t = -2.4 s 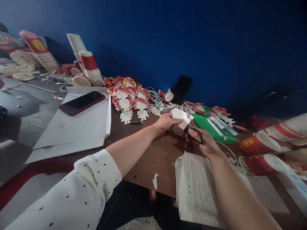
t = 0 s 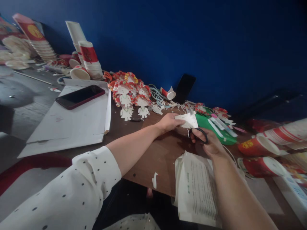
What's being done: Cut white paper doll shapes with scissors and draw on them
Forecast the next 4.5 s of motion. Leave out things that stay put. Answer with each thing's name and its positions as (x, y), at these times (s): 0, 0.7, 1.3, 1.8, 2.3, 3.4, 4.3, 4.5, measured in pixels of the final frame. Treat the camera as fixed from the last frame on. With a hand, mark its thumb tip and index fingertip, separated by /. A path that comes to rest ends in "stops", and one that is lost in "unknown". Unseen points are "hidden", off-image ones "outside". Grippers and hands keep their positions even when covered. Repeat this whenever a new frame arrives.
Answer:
white paper doll cutout: (188, 120) (188, 120) (188, 119) (188, 119) (188, 118) (187, 117) (180, 116) (179, 115)
left hand: (186, 122)/(183, 122) (186, 122)/(183, 122) (186, 121)/(183, 122) (186, 121)/(184, 121) (186, 120)/(184, 120) (187, 117)/(183, 118) stops
right hand: (192, 129)/(193, 137) (194, 130)/(196, 139) (191, 129)/(193, 138) (191, 129)/(194, 139) (191, 128)/(195, 138) (191, 128)/(194, 136) (186, 129)/(189, 137) (186, 130)/(188, 137)

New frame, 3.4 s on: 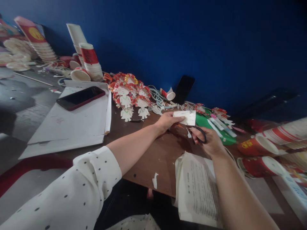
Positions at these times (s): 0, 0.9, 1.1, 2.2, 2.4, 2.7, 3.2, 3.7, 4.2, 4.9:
white paper doll cutout: (186, 118) (180, 116) stops
right hand: (191, 128)/(193, 137) (186, 129)/(189, 138) (185, 130)/(187, 138) (187, 130)/(189, 137) (187, 130)/(188, 137) (187, 130)/(189, 136) (186, 131)/(186, 135) (186, 131)/(186, 136) (187, 130)/(189, 139) (187, 131)/(191, 140)

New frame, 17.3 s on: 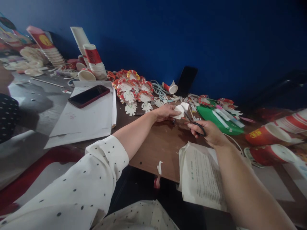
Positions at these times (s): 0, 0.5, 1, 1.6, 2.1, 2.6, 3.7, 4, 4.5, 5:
black-handled scissors: (192, 121) (193, 121) (193, 125) (202, 117) (205, 112) (199, 114) (205, 111) (206, 111) (213, 111) (211, 109)
white paper doll cutout: (181, 111) (181, 111) (176, 102) (188, 114) (192, 111) (189, 113) (192, 122) (194, 123) (193, 120) (194, 121)
left hand: (183, 114)/(183, 114) (184, 115)/(182, 116) (179, 104)/(176, 106) (189, 115)/(183, 116) (189, 116)/(191, 108) (191, 117)/(187, 118) (189, 121)/(190, 121) (192, 122)/(192, 123) (186, 108)/(186, 110) (193, 119)/(187, 119)
right hand: (188, 124)/(189, 129) (188, 124)/(191, 131) (190, 128)/(187, 129) (192, 118)/(194, 113) (194, 116)/(197, 111) (189, 119)/(193, 111) (194, 115)/(196, 113) (195, 116)/(197, 112) (201, 114)/(202, 110) (198, 114)/(200, 110)

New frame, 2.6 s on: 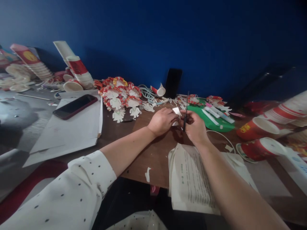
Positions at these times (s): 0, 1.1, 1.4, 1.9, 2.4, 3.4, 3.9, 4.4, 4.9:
black-handled scissors: (186, 115) (190, 111) (191, 111) (198, 111) (195, 109) (179, 117) stops
white paper doll cutout: (176, 114) (180, 123) (181, 124) (181, 121) (181, 122) (167, 110) stops
left hand: (177, 118)/(175, 119) (177, 123)/(178, 122) (179, 124)/(180, 124) (171, 110)/(172, 112) (180, 120)/(175, 121) (167, 111)/(166, 110) stops
right hand: (176, 120)/(180, 112) (180, 116)/(183, 114) (180, 117)/(183, 113) (186, 114)/(189, 111) (184, 115)/(186, 111) (182, 124)/(179, 113) (189, 123)/(181, 114) (185, 124)/(179, 115) (185, 124)/(179, 117)

